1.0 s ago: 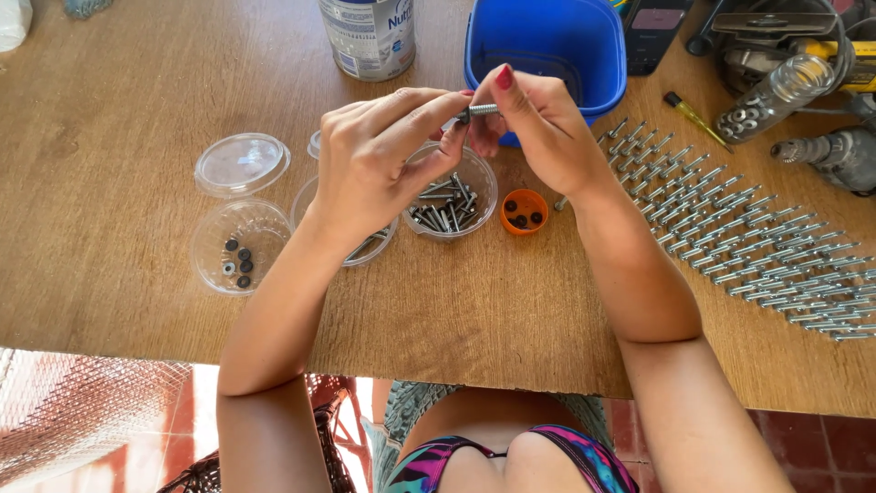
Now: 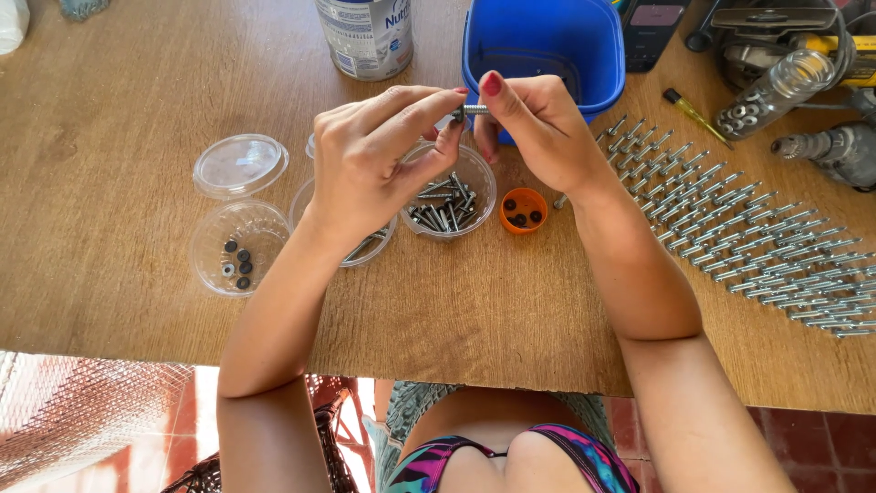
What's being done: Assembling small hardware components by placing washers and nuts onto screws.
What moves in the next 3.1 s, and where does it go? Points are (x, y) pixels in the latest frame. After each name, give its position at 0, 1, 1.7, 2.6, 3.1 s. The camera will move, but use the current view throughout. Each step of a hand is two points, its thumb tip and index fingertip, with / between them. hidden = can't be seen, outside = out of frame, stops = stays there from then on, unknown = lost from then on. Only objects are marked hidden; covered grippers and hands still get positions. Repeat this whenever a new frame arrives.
right hand: (488, 84)/(483, 152) (487, 79)/(483, 149) (472, 112)/(478, 96) (465, 114)/(479, 97) (473, 106)/(464, 139)

